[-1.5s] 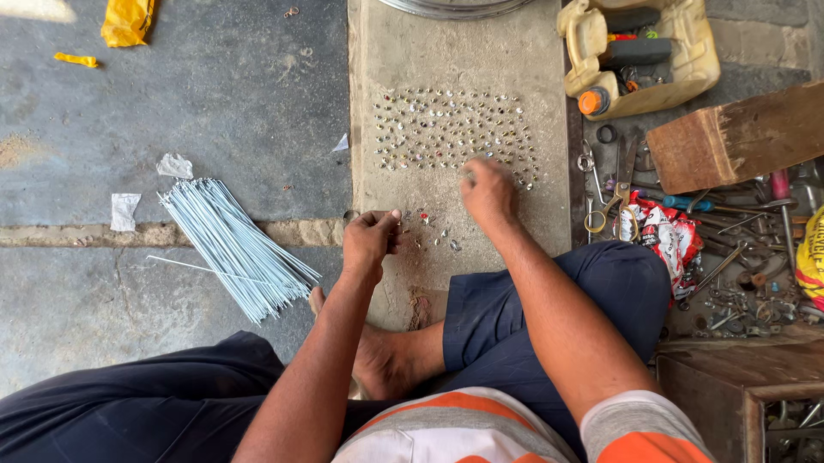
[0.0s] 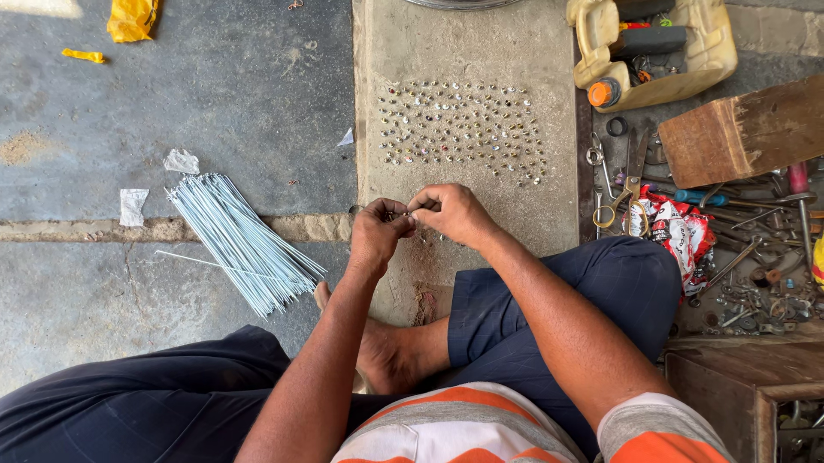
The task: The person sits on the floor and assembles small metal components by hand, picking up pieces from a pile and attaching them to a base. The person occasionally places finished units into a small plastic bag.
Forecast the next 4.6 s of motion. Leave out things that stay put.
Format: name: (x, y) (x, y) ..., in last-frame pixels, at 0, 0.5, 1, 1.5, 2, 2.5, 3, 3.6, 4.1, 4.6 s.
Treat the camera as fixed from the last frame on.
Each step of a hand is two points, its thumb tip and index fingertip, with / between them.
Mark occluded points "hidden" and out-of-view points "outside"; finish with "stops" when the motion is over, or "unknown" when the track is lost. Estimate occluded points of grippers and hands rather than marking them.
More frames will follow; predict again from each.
small metal nipple with washer: (409, 213) (411, 219) (478, 166) hidden hidden hidden hidden hidden hidden hidden
small metal nipple with washer: hidden hidden hidden (431, 213) (411, 217) (411, 217) (469, 169) hidden hidden hidden
left hand: (412, 217)/(406, 214) (406, 218)/(403, 212) (396, 210)/(397, 211) (396, 215)/(397, 213) (410, 216)/(403, 212) (402, 218)/(404, 211) (385, 213)/(387, 205) (397, 211)/(399, 210) stops
right hand: (416, 215)/(415, 209) (418, 220)/(418, 217) (475, 175)/(479, 166) (436, 217)/(440, 210) (414, 216)/(414, 213) (422, 217)/(420, 210) (464, 179)/(464, 168) (426, 214)/(430, 209) (425, 204)/(424, 200) (427, 212)/(419, 209)

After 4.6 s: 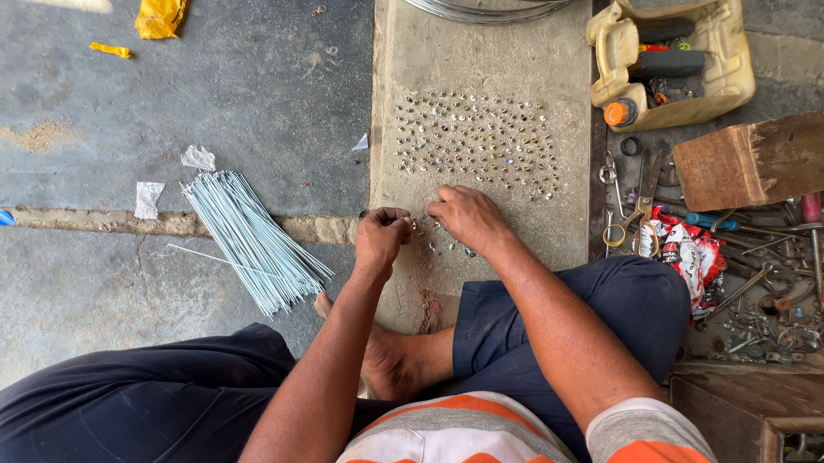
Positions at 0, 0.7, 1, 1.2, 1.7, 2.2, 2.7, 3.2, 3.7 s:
small metal nipple with washer: hidden (436, 222) (416, 220) (413, 219) (469, 190) hidden hidden hidden hidden
right hand: (440, 218)/(432, 214) (438, 216)/(444, 211) (421, 218)/(422, 215) (418, 218)/(416, 215) (471, 194)/(468, 192) (463, 207)/(461, 200) (445, 219)/(437, 217) (439, 232)/(437, 223) (423, 219)/(422, 213)

